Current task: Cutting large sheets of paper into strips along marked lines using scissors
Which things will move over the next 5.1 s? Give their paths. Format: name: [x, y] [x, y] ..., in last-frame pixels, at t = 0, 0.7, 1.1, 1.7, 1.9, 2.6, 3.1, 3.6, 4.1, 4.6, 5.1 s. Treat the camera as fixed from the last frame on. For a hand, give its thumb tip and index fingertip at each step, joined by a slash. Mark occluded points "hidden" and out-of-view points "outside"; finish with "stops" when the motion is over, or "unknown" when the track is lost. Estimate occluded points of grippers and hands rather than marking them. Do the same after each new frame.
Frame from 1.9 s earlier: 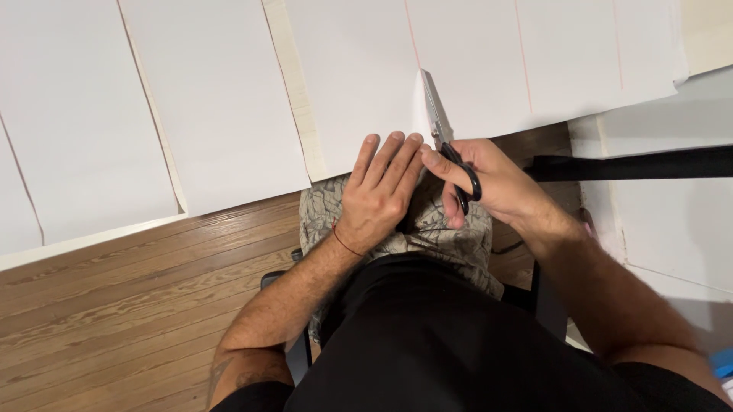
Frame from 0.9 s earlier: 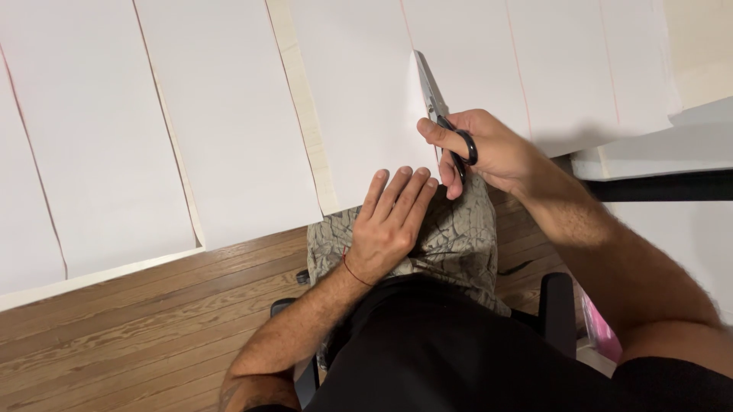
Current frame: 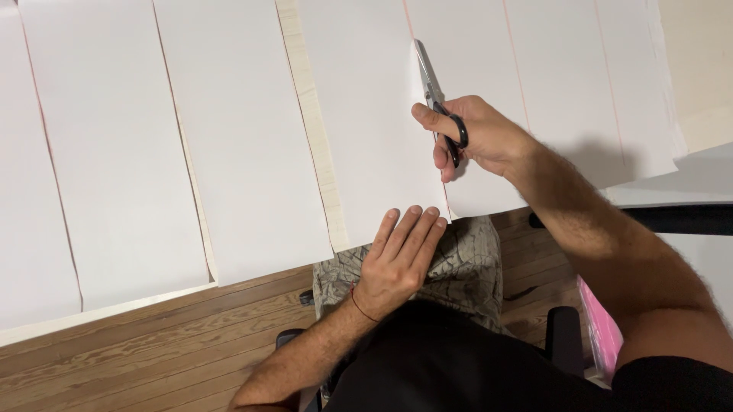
black-handled scissors: [438, 105] [424, 63] [419, 44] [416, 8] outside [623, 194] [570, 280] [575, 279] [579, 277] [581, 278] [579, 258]
large white paper sheet with red lines: [538, 97] [538, 82] [544, 75] [549, 69] [556, 63] [575, 105] [586, 152] [578, 156] [577, 160] [578, 166] [594, 169]
white paper strip: [369, 120] [365, 111] [368, 104] [371, 105] [376, 105] [360, 117] [365, 171] stops
left hand: [437, 238]/[444, 221] [434, 236]/[442, 218] [434, 237]/[441, 219] [433, 239]/[442, 221] [434, 243]/[444, 224] [446, 257]/[434, 226] [542, 193]/[524, 147] [539, 190]/[519, 143] [537, 190]/[521, 146] [540, 190]/[522, 146] [537, 232]/[544, 221]
right hand: [412, 109]/[429, 139] [399, 65]/[415, 96] [393, 43]/[411, 74] [384, 7]/[409, 40] outside/[407, 32] [578, 224]/[585, 215] [575, 312]/[546, 295] [574, 301]/[556, 300] [580, 302]/[557, 297] [574, 302]/[564, 300] [567, 287]/[555, 285]

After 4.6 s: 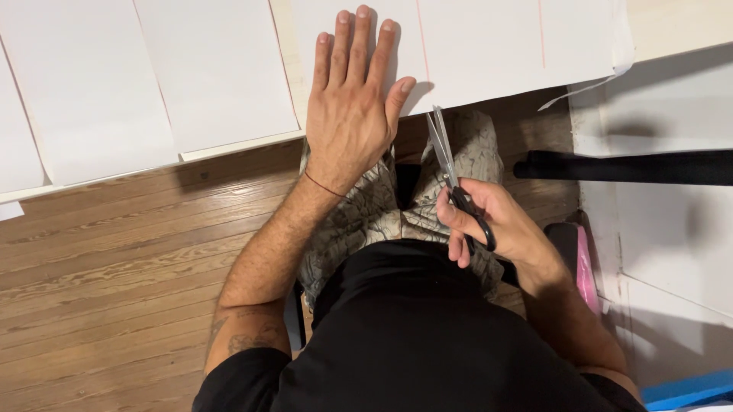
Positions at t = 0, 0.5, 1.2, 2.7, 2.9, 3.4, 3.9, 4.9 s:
black-handled scissors: [455, 189] [455, 166] [445, 167] [432, 90] [431, 81] [424, 40] outside outside
large white paper sheet with red lines: [464, 51] [472, 51] [471, 50] [499, 1] outside outside outside outside
white paper strip: hidden hidden hidden [343, 13] outside outside outside outside
left hand: [414, 82]/[391, 22] [410, 134]/[419, 120] [410, 125]/[419, 108] [407, 109]/[417, 95] [406, 107]/[416, 92] [405, 101]/[413, 89] [406, 93]/[412, 86] [407, 98]/[419, 81]
right hand: [436, 212]/[440, 216] [430, 196]/[433, 199] [418, 191]/[425, 197] [411, 107]/[423, 139] [411, 95]/[425, 130] [403, 50]/[421, 92] [392, 7]/[416, 54] outside

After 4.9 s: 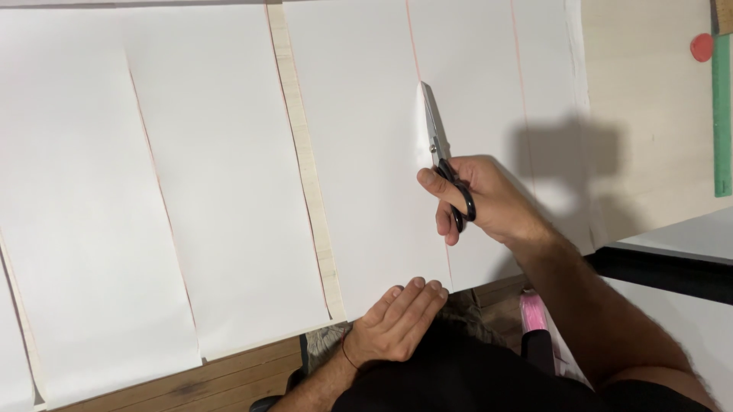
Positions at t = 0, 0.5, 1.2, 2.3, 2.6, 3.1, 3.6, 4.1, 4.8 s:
black-handled scissors: [440, 158] [433, 124] [430, 88] [441, 101] [503, 188] [659, 317] [634, 313] [630, 323] [569, 346]
large white paper sheet with red lines: [510, 132] [513, 121] [518, 123] [508, 158] [508, 158] [508, 158] [508, 158] [499, 196] [480, 196]
white paper strip: [227, 177] [227, 177] [227, 177] [227, 177] [227, 177] [181, 207] [220, 292] outside outside
white paper strip: [369, 158] [368, 153] [368, 164] [403, 241] [418, 260] [434, 322] [413, 314] [452, 357] [452, 357]
white paper strip: [86, 200] [86, 200] [86, 200] [86, 200] [86, 200] [22, 186] outside hidden hidden
left hand: [435, 308]/[445, 290] [434, 309]/[445, 291] [432, 321]/[445, 299] [467, 357]/[468, 357] [445, 348]/[445, 330] [445, 315]/[395, 243] [406, 325]/[353, 267] [539, 298]/[511, 221] [514, 284]/[515, 288]
right hand: [416, 174]/[444, 201] [409, 137]/[434, 166] [407, 94]/[420, 125] [414, 103]/[420, 129] [487, 223]/[478, 212] [632, 333]/[615, 310] [602, 337]/[595, 312] [581, 360]/[591, 335] [574, 379]/[557, 378]

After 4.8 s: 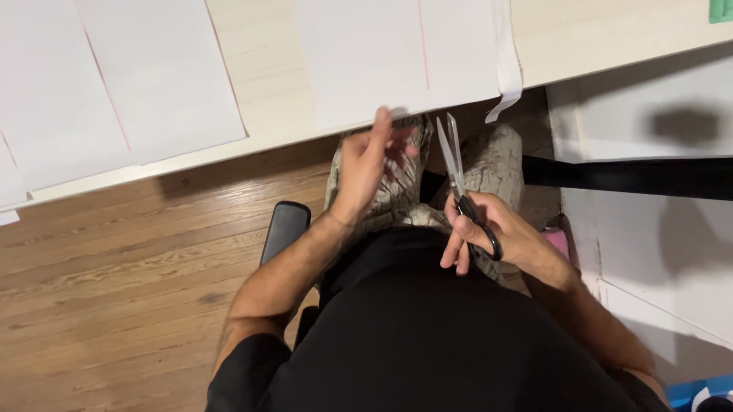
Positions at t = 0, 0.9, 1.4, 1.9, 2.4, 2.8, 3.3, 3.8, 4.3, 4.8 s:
black-handled scissors: [458, 191] [458, 183] [451, 170] [449, 170] [447, 164] [448, 158] [449, 150] [451, 145] stops
large white paper sheet with red lines: [407, 57] [415, 78] [412, 82] [415, 81] [415, 79] [417, 79] [411, 79] stops
left hand: [385, 115]/[412, 136] [435, 130]/[429, 129] [428, 128]/[424, 129] [428, 127]/[425, 127] [431, 128]/[427, 131] [433, 128]/[429, 137] [429, 137]/[422, 139] [434, 148]/[423, 148] [431, 149]/[420, 144] [424, 156]/[411, 143]
right hand: [450, 220]/[452, 232] [435, 210]/[443, 223] [426, 199]/[436, 210] [423, 197]/[436, 207] [421, 191]/[433, 202] [421, 180]/[432, 198] [422, 171]/[433, 194] [423, 162]/[438, 188] stops

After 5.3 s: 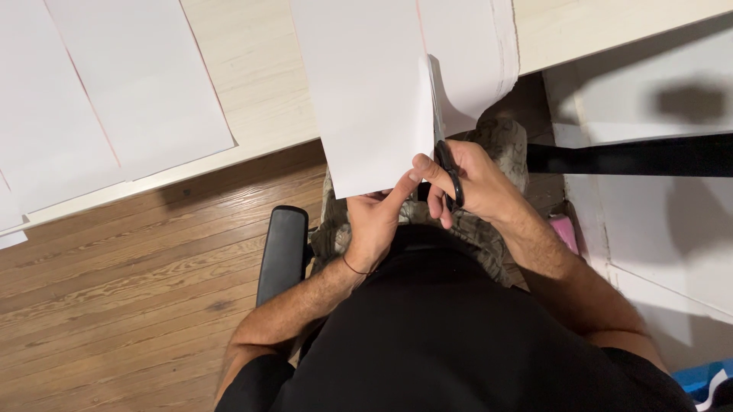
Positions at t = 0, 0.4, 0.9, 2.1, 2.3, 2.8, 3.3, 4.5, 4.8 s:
large white paper sheet with red lines: [401, 86] [402, 89] [398, 95] [400, 99] [399, 99] [400, 104] [400, 106] [411, 67] [410, 64]
left hand: [421, 168]/[406, 150] [422, 175]/[407, 156] [422, 180]/[411, 166] [419, 204]/[408, 200] [417, 207]/[407, 204] [421, 215]/[404, 210] [421, 216]/[395, 205] [375, 204]/[315, 156] [386, 170]/[363, 163]
right hand: [408, 154]/[421, 183] [408, 152]/[422, 181] [406, 155]/[426, 180] [408, 155]/[427, 175] stops

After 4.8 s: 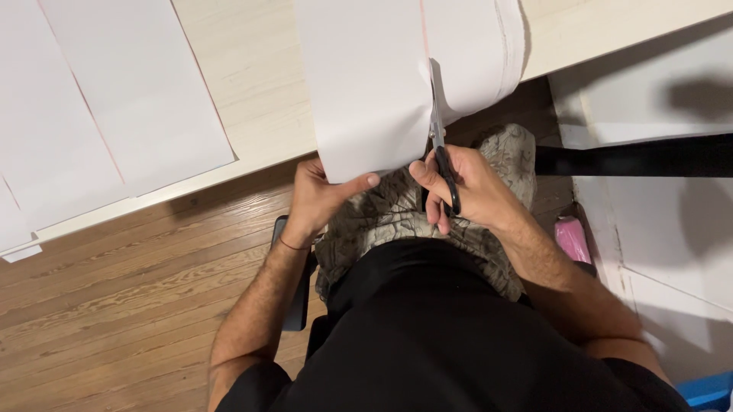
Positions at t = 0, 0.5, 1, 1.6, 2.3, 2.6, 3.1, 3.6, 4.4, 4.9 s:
large white paper sheet with red lines: [407, 78] [401, 89] [399, 93] [408, 65] [407, 65] [406, 64] [403, 67] [402, 71] [402, 87] [402, 94]
left hand: [385, 184]/[363, 177] [389, 191]/[368, 204] [381, 194]/[360, 209] [422, 133]/[373, 43] [399, 130]/[393, 58] [397, 135]/[419, 107] [400, 138]/[421, 110] [398, 150]/[424, 121] [400, 170]/[425, 141] [402, 178]/[424, 154]
right hand: [410, 165]/[427, 185] [407, 165]/[425, 187] [406, 167]/[425, 189] [409, 177]/[428, 189] stops

